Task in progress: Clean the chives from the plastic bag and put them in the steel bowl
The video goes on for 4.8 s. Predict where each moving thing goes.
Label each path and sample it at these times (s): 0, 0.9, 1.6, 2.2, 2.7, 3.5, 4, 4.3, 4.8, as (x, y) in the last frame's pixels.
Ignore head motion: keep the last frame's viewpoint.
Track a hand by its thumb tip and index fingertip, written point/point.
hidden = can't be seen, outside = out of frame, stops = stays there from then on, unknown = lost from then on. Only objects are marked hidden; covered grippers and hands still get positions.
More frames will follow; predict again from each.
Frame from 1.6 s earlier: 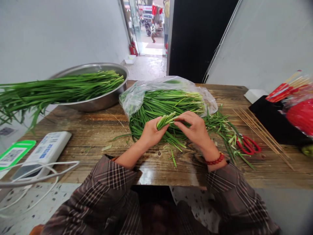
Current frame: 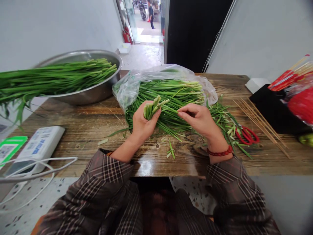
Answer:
bunch of green chives: (151, 110) (153, 109) (158, 113) (152, 108) (153, 109) (160, 115) (160, 114) (159, 112) (124, 99)
left hand: (161, 110)/(158, 109) (162, 112)/(159, 116) (168, 116)/(165, 118) (164, 112)/(160, 119) (166, 115)/(162, 113) (166, 118)/(163, 120) (167, 118)/(168, 117) (167, 115)/(168, 116) (136, 96)/(141, 99)
right hand: (179, 114)/(177, 115) (176, 112)/(176, 110) (180, 106)/(175, 110) (196, 97)/(191, 106) (185, 127)/(186, 127) (179, 113)/(176, 115) (173, 116)/(171, 109) (175, 114)/(173, 107) (184, 108)/(185, 101)

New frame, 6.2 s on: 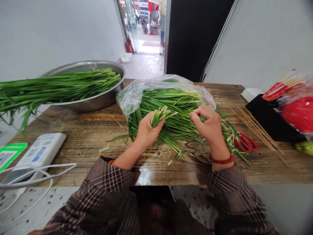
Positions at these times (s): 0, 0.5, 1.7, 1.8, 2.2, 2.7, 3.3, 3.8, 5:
bunch of green chives: (157, 117) (163, 124) (152, 116) (155, 119) (163, 121) (164, 123) (163, 121) (163, 120) (160, 118)
left hand: (165, 119)/(164, 119) (165, 125)/(164, 129) (160, 117)/(157, 115) (159, 118)/(157, 117) (167, 124)/(165, 126) (170, 128)/(169, 129) (171, 127)/(170, 124) (170, 126)/(169, 125) (170, 126)/(164, 131)
right hand: (194, 112)/(191, 119) (172, 123)/(171, 124) (176, 137)/(177, 140) (175, 144)/(179, 146) (178, 135)/(176, 136) (181, 115)/(178, 125) (175, 122)/(174, 115) (184, 119)/(180, 111) (182, 117)/(180, 114)

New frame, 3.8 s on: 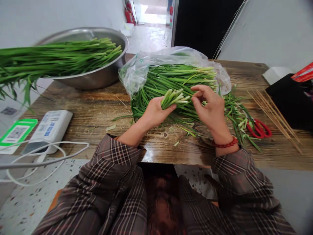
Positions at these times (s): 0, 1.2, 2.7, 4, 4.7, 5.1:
bunch of green chives: (170, 100) (166, 97) (169, 101) (161, 94) (160, 93) (169, 99)
left hand: (178, 106)/(176, 106) (178, 106)/(171, 112) (180, 109)/(174, 112) (178, 103)/(170, 96) (173, 98)/(169, 97) (176, 106)/(175, 104)
right hand: (193, 99)/(190, 90) (192, 97)/(190, 93) (186, 103)/(183, 100) (206, 91)/(204, 92) (191, 101)/(189, 105) (199, 90)/(185, 100)

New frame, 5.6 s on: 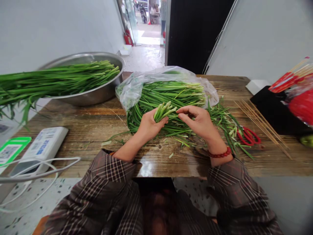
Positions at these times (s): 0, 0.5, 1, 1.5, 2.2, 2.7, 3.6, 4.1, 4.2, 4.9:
left hand: (168, 118)/(167, 118) (166, 115)/(164, 116) (170, 119)/(170, 115) (173, 121)/(168, 128) (171, 118)/(167, 124) (174, 122)/(173, 117) (171, 118)/(171, 115) (171, 119)/(170, 118) (171, 119)/(170, 117) (172, 116)/(168, 110)
right hand: (178, 116)/(176, 115) (188, 117)/(183, 114) (178, 115)/(178, 117) (184, 105)/(181, 112) (198, 101)/(189, 111) (174, 117)/(176, 121) (183, 119)/(180, 118) (197, 105)/(188, 102) (190, 112)/(185, 112) (181, 121)/(182, 125)

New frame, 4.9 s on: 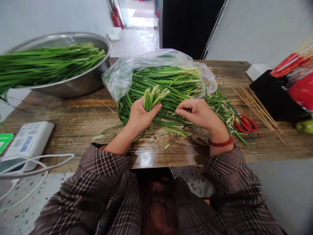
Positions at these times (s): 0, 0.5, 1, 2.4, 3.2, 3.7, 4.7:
bunch of green chives: (151, 99) (153, 100) (158, 104) (153, 102) (161, 109) (162, 111) (162, 71)
left hand: (165, 106)/(161, 99) (165, 106)/(162, 103) (167, 112)/(167, 105) (165, 110)/(161, 110) (168, 117)/(169, 113) (163, 116)/(164, 114) (139, 102)/(146, 94)
right hand: (175, 111)/(177, 115) (175, 112)/(174, 115) (177, 100)/(176, 108) (189, 92)/(185, 91) (172, 106)/(172, 110) (175, 116)/(179, 75) unknown

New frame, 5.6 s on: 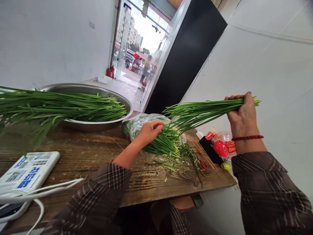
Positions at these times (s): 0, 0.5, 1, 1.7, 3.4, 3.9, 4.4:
bunch of green chives: (210, 111) (211, 113) (200, 120) (190, 131) (203, 123) (206, 125) (201, 125)
left hand: (162, 127)/(164, 126) (160, 123)/(161, 120) (163, 128)/(160, 133) (179, 131)/(179, 129) (155, 134)/(155, 135) (154, 137)/(155, 136) (159, 143)/(158, 145)
right hand: (252, 88)/(242, 101) (251, 95)/(244, 100) (241, 95)/(236, 103) (209, 104)/(206, 112) (235, 104)/(232, 109) (241, 107)/(237, 112) (238, 109)/(234, 113)

